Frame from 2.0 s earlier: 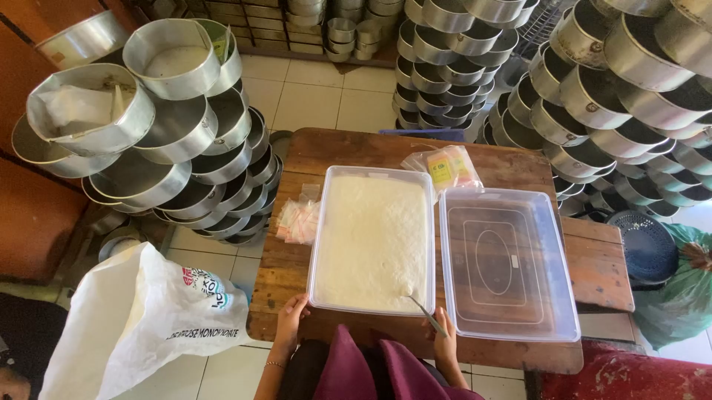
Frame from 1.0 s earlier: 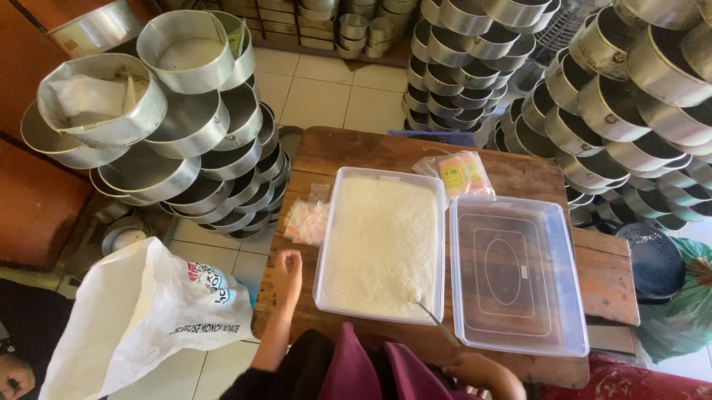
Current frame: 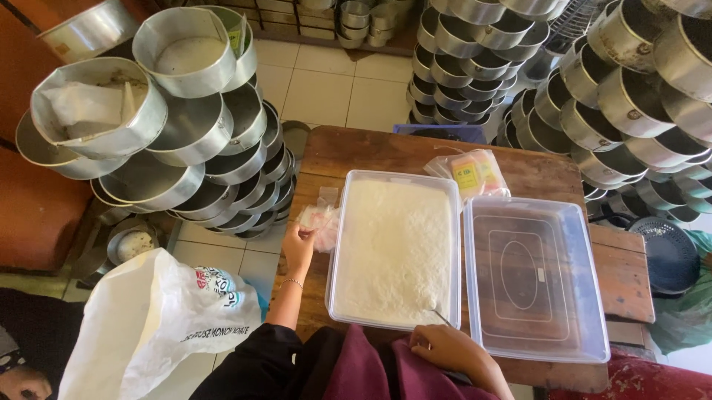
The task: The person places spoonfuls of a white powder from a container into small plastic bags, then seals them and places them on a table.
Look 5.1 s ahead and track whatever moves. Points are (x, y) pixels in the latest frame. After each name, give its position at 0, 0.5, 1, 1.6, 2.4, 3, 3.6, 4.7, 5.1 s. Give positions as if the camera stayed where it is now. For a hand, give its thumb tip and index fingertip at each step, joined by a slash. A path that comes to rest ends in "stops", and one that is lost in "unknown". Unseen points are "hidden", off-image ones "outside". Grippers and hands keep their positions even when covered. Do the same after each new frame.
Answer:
metal spoon: (443, 319) (443, 319) (443, 319) (443, 319) (445, 318) (446, 317) (454, 305) (449, 294) (450, 286)
small clear zip bag: (311, 230) (341, 249) (399, 270) (414, 287) (416, 277) (402, 276) (390, 274) (380, 269) (385, 268)
left hand: (316, 232)/(310, 234) (353, 251)/(347, 245) (399, 276)/(391, 279) (413, 288)/(404, 288) (415, 281)/(419, 275) (401, 276)/(402, 273) (390, 271)/(389, 269) (380, 268)/(377, 267) (384, 269)/(382, 266)
right hand: (417, 349)/(417, 347) (399, 292)/(394, 280) (402, 288)/(404, 279) (420, 285)/(421, 285) (423, 282)/(422, 277) (458, 319)/(463, 315) (476, 312)/(462, 305) (479, 295)/(463, 295) (479, 288)/(463, 289)

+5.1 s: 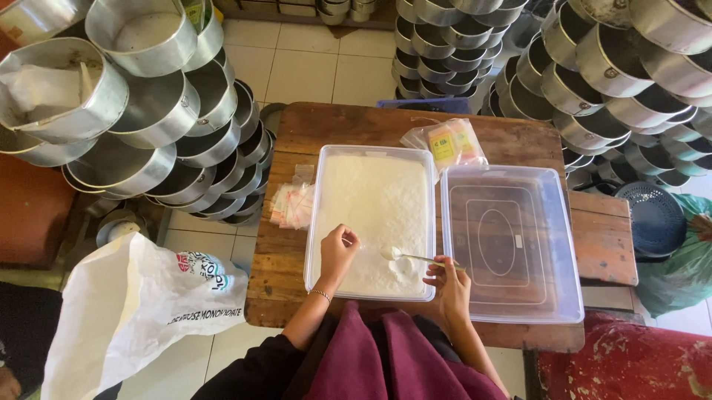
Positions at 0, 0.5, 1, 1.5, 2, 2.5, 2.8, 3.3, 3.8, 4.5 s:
metal spoon: (426, 259) (414, 238) (407, 229) (393, 223) (372, 226) (373, 229) (374, 231) (376, 235) (428, 240) (417, 256)
small clear zip bag: (358, 242) (367, 237) (372, 234) (376, 231) (374, 232) (379, 233) (379, 234) (377, 235) (362, 231) (358, 234)
left hand: (358, 243)/(356, 241) (365, 237)/(363, 236) (369, 233)/(368, 232) (373, 226)/(372, 227) (376, 234)/(377, 229) (382, 230)/(377, 228) (382, 231)/(375, 229) (376, 231)/(372, 227) (358, 227)/(354, 224) (357, 230)/(354, 227)
right hand: (451, 258)/(436, 259) (439, 234)/(424, 238) (428, 221)/(415, 227) (398, 212)/(393, 225) (375, 223)/(380, 225) (378, 223)/(381, 225) (383, 227)/(383, 228) (385, 228)/(386, 232) (444, 234)/(432, 240) (437, 253)/(426, 251)

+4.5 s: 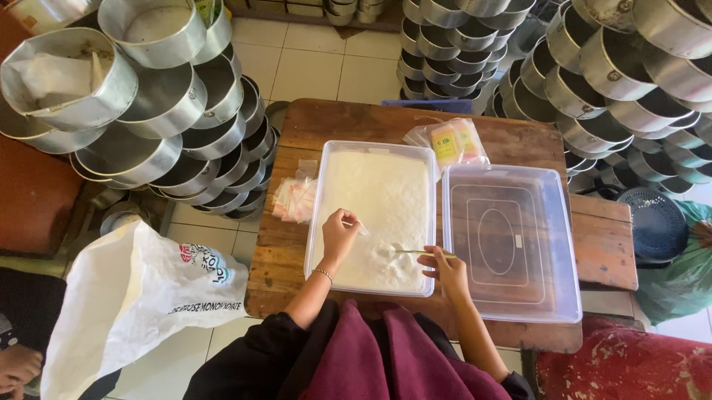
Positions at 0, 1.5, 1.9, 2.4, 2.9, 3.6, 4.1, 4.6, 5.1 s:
metal spoon: (418, 251) (419, 229) (411, 222) (399, 218) (380, 221) (411, 212) (418, 276) (407, 271) (407, 271)
small clear zip bag: (360, 229) (368, 226) (371, 226) (377, 229) (379, 229) (375, 225) (372, 228) (379, 236) (384, 241)
left hand: (359, 224)/(356, 221) (366, 224)/(368, 222) (367, 227)/(371, 225) (374, 224)/(374, 224) (379, 223)/(377, 222) (373, 222)/(369, 221) (365, 222)/(364, 223) (376, 229)/(373, 231) (382, 235)/(382, 229)
right hand: (438, 249)/(427, 248) (444, 224)/(432, 227) (432, 216)/(421, 220) (410, 209)/(403, 215) (385, 219)/(387, 221) (423, 207)/(417, 209) (433, 291)/(437, 280) (412, 262)/(418, 255) (390, 237)/(391, 233)

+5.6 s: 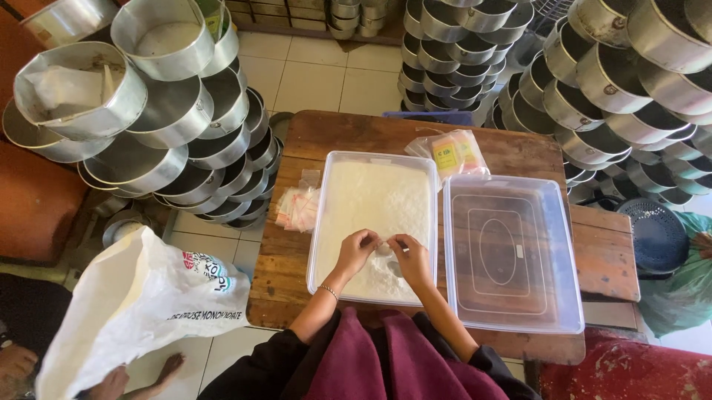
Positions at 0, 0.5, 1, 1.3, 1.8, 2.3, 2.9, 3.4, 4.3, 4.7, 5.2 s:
small clear zip bag: (383, 248) (379, 245) (381, 245) (383, 243) (381, 243) (381, 251) (443, 223) (463, 195) (454, 185) stops
left hand: (381, 245)/(381, 241) (380, 243)/(380, 239) (380, 245)/(380, 241) (377, 242)/(378, 238) (378, 238)/(378, 237) (381, 237)/(381, 236) (370, 227)/(372, 219) (424, 216)/(429, 205) (446, 185)/(456, 178) (451, 185)/(463, 172) (393, 189)/(401, 178)
right hand: (389, 242)/(390, 241) (385, 243)/(388, 241) (386, 244)/(389, 242) (391, 240)/(393, 239) (388, 239)/(392, 238) (384, 247)/(385, 242) (445, 226)/(444, 224) (465, 196)/(465, 194) (449, 195)/(458, 190) (449, 193)/(457, 190) (444, 198)/(456, 193)

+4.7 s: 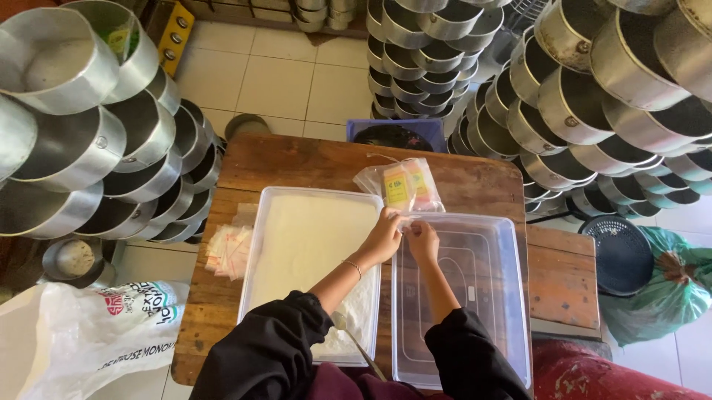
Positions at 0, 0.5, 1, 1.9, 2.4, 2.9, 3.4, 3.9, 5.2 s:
metal spoon: (360, 348) (360, 348) (360, 348) (360, 348) (360, 348) (360, 348) (360, 348) (360, 348) (342, 337)
small clear zip bag: hidden hidden hidden hidden (234, 248) (270, 287) (293, 303) stops
left hand: (396, 233)/(409, 219) (326, 245)/(334, 232) (233, 263)/(234, 254) (238, 248)/(234, 247) (228, 254)/(222, 257) (273, 287)/(264, 289) (287, 310)/(283, 311) (286, 313)/(281, 303) (295, 304)/(296, 303)
right hand: (403, 230)/(412, 226) (388, 248)/(401, 242) (271, 281)/(270, 275) (238, 240)/(241, 243) (231, 250)/(236, 240) (271, 285)/(277, 279) (299, 304)/(302, 302) (305, 311)/(308, 310) (351, 322)/(360, 314)

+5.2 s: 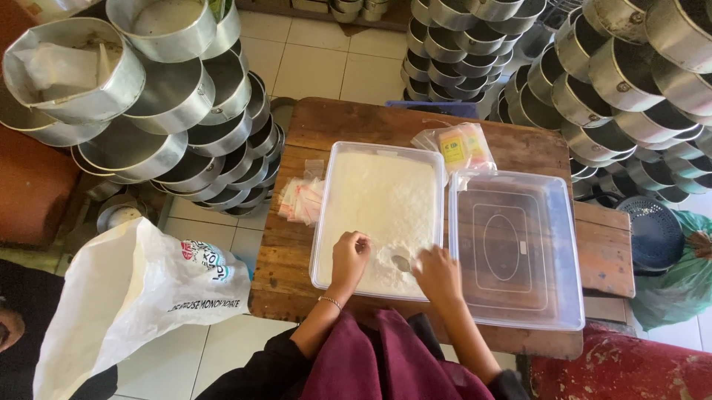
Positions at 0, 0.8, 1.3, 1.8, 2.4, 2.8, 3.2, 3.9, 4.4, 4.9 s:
metal spoon: (414, 274) (424, 270) (410, 265) (420, 260) (414, 260) (407, 250) (401, 244) (392, 244) (380, 245) (414, 239)
small clear zip bag: (366, 243) (359, 244) (356, 243) (353, 241) (356, 243) (365, 246) (369, 245) (378, 251) (380, 252) (368, 244)
left hand: (369, 245)/(370, 243) (358, 243)/(357, 240) (354, 242)/(349, 242) (350, 241)/(346, 239) (353, 243)/(350, 240) (357, 246)/(357, 244) (363, 242)/(358, 243) (376, 247)/(371, 247) (382, 249)/(380, 247) (369, 239)/(368, 237)
right hand: (414, 268)/(422, 262) (435, 267)/(434, 267) (425, 263)/(414, 260) (440, 259)/(429, 257) (436, 258)/(423, 257) (425, 244)/(412, 246) (421, 235)/(410, 239) (397, 231)/(394, 243) (385, 232)/(386, 242) (439, 217)/(424, 234)

